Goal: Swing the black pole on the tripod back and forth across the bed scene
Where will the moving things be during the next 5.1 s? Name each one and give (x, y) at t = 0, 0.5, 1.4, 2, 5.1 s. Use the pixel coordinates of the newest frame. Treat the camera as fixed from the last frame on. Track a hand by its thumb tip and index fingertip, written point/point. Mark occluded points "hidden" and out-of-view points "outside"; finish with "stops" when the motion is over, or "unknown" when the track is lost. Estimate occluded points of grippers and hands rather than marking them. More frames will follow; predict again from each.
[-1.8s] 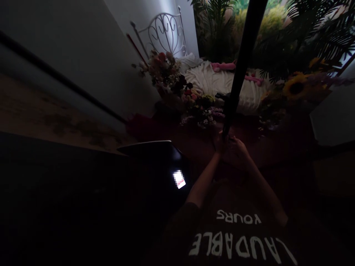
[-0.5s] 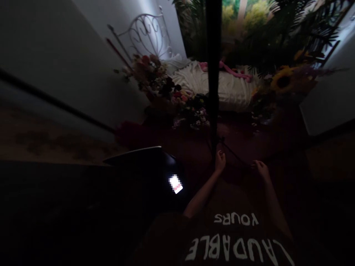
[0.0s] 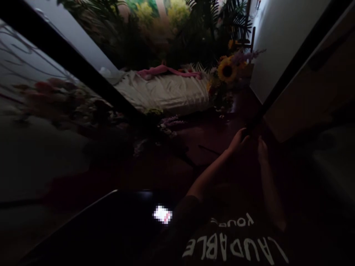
black telescoping pole with dangling plug: (293, 68) (289, 68) (291, 64) (286, 68) (263, 113)
right hand: (259, 137)/(254, 141) (254, 139)/(254, 137) (248, 129)/(250, 126) (269, 114)/(268, 108) (186, 144)/(189, 147)

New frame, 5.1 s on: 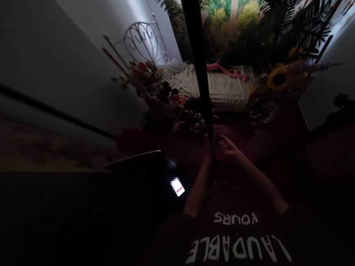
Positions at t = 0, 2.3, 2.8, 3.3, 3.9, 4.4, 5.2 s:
black telescoping tripod pole: (202, 74) (206, 73) (207, 74) (206, 72) (203, 72) (202, 84) (202, 84)
black telescoping pole with dangling plug: (322, 131) (322, 131) (322, 131) (322, 131) (322, 131) (322, 131) outside
right hand: (220, 136)/(222, 140) (208, 136)/(214, 121) (222, 135)/(222, 136) (220, 138)/(219, 140) (223, 138)/(221, 143) (274, 159)/(273, 159) (298, 154)/(289, 158)

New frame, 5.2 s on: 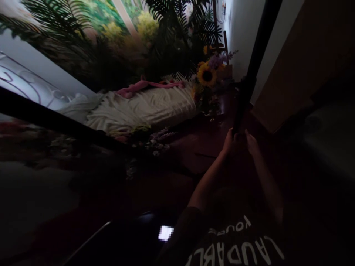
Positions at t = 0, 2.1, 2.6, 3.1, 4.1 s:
black telescoping pole with dangling plug: (254, 66) (256, 65) (257, 59) (252, 70) (250, 75)
right hand: (245, 130)/(243, 136) (232, 106)/(240, 93) (229, 121)/(236, 110) (233, 131)/(235, 123) (241, 133)/(240, 134)

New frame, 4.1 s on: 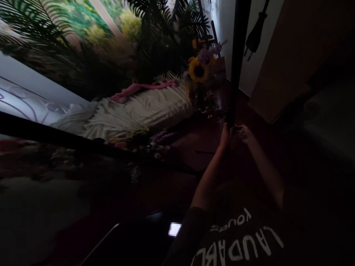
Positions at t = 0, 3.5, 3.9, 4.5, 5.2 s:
black telescoping tripod pole: (78, 143) outside outside outside (46, 130)
black telescoping pole with dangling plug: (237, 63) (228, 111) stops
right hand: (237, 126)/(237, 127) (148, 164)/(159, 161) (126, 158)/(143, 155) (163, 162)/(162, 154) (173, 154)/(172, 155)

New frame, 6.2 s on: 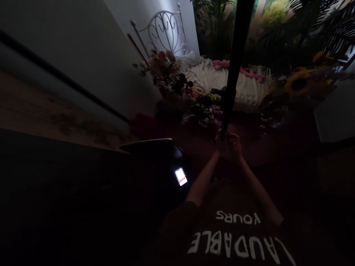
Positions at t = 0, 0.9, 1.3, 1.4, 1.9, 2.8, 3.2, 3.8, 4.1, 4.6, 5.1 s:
black telescoping pole with dangling plug: (330, 146) (330, 146) (330, 146) (330, 146) outside outside outside outside outside outside outside
left hand: (226, 132)/(223, 129) (222, 140)/(219, 137) (267, 149)/(268, 147) (278, 151)/(280, 148) (297, 158)/(297, 155) stops
right hand: (231, 139)/(230, 135) (253, 154)/(248, 158) (308, 169)/(298, 170) (308, 167)/(298, 168) (305, 163)/(295, 163) (309, 167)/(303, 162) unknown

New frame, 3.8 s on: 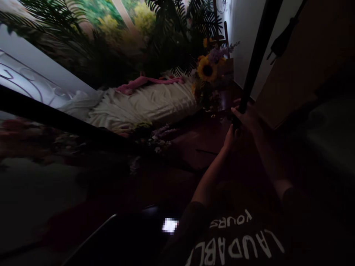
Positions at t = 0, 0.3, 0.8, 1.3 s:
right hand: (231, 105)/(234, 101) (231, 112)/(233, 115) (236, 74)/(234, 91) (235, 119)/(237, 113)

